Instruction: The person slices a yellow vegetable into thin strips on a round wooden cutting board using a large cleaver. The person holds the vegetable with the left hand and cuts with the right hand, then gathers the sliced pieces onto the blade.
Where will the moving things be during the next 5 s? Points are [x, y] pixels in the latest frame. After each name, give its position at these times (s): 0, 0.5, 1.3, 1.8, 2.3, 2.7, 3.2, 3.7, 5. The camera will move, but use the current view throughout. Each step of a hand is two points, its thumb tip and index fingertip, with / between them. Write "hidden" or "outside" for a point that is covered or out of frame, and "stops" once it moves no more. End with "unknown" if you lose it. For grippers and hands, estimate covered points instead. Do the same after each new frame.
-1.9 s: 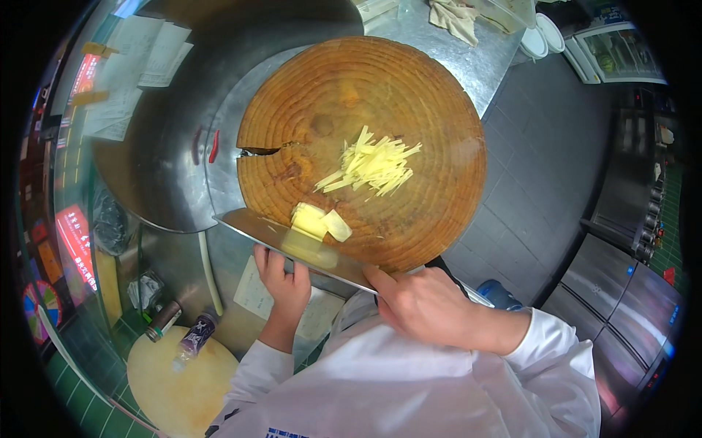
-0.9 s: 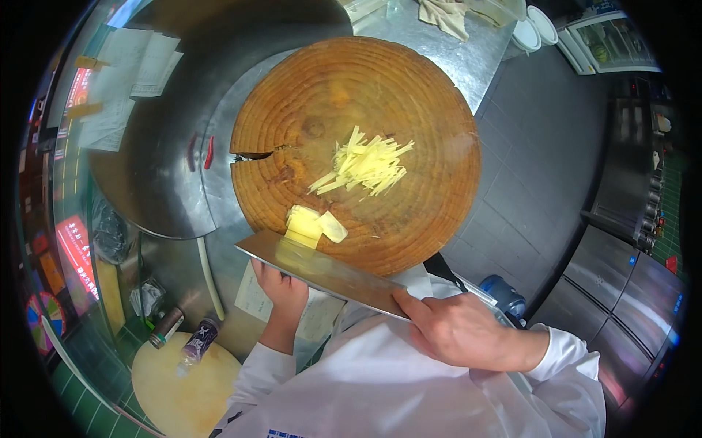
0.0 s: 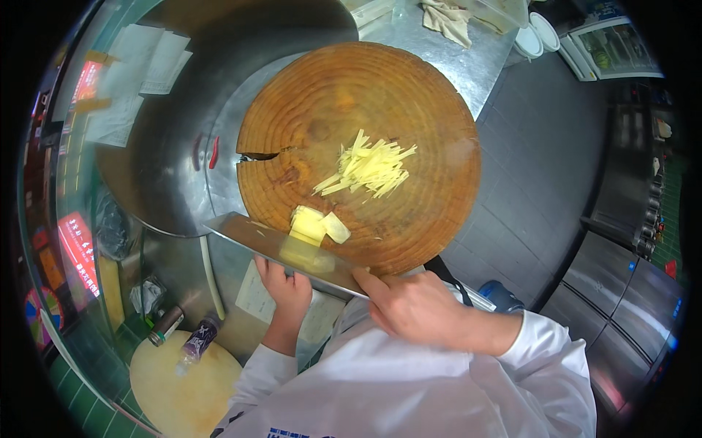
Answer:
large steel cleaver: [294, 255] [331, 276] [285, 245] [329, 278] [306, 261] [281, 240] [311, 272] [319, 271] [287, 246]
right hand: [377, 308]/[364, 269] [415, 333]/[406, 294] [366, 292]/[354, 260] [418, 335]/[408, 297] [391, 314]/[377, 280] [358, 287]/[358, 269] [401, 333]/[387, 291] [406, 329]/[397, 293] [368, 294]/[354, 261]

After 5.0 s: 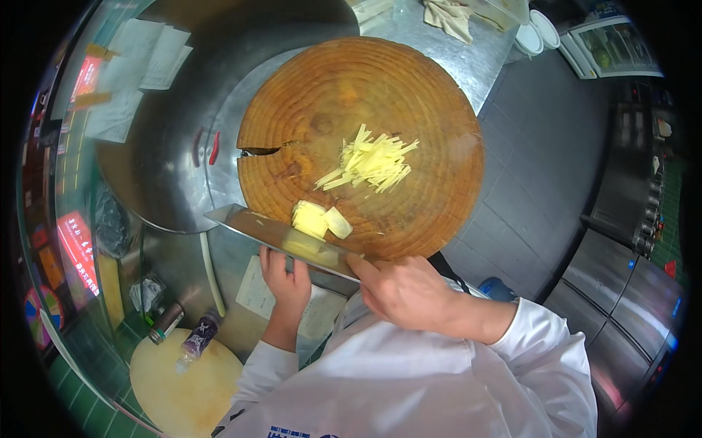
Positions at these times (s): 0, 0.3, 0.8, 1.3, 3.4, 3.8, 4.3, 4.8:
large steel cleaver: [288, 241] [288, 240] [294, 241] [307, 247] [331, 275] [316, 266] [295, 252] [288, 244]
left hand: [295, 254]/[290, 240] [294, 252]/[289, 237] [280, 254]/[269, 249] [289, 223]/[287, 209] [301, 255]/[292, 244] [300, 256]/[291, 246] [296, 254]/[290, 241] [296, 251]/[290, 240]
right hand: [370, 289]/[357, 256] [370, 289]/[360, 260] [371, 285]/[368, 268] [370, 284]/[359, 258] [415, 330]/[403, 292] [402, 319]/[390, 283] [381, 302]/[370, 271] [368, 293]/[361, 263]

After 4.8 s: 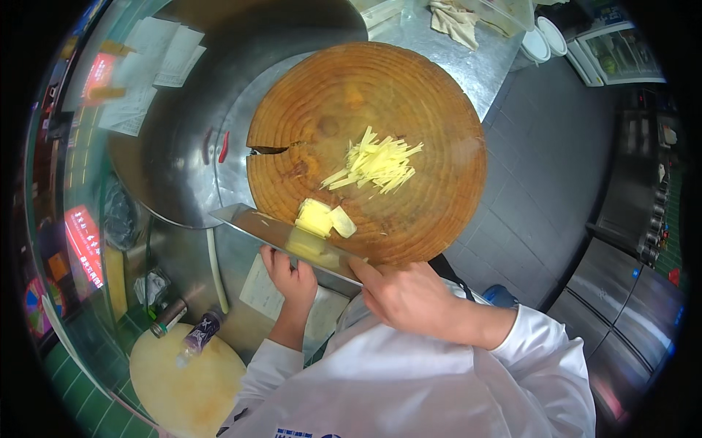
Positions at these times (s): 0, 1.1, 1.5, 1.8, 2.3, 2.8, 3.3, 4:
large steel cleaver: [293, 241] [316, 261] [298, 250] [281, 236] [303, 256] [318, 265] [307, 257] [279, 235]
right hand: [370, 291]/[364, 262] [399, 316]/[386, 280] [384, 300]/[375, 272] [358, 284]/[351, 261] [385, 310]/[376, 277] [402, 321]/[391, 284] [391, 309]/[378, 275] [356, 285]/[347, 258]

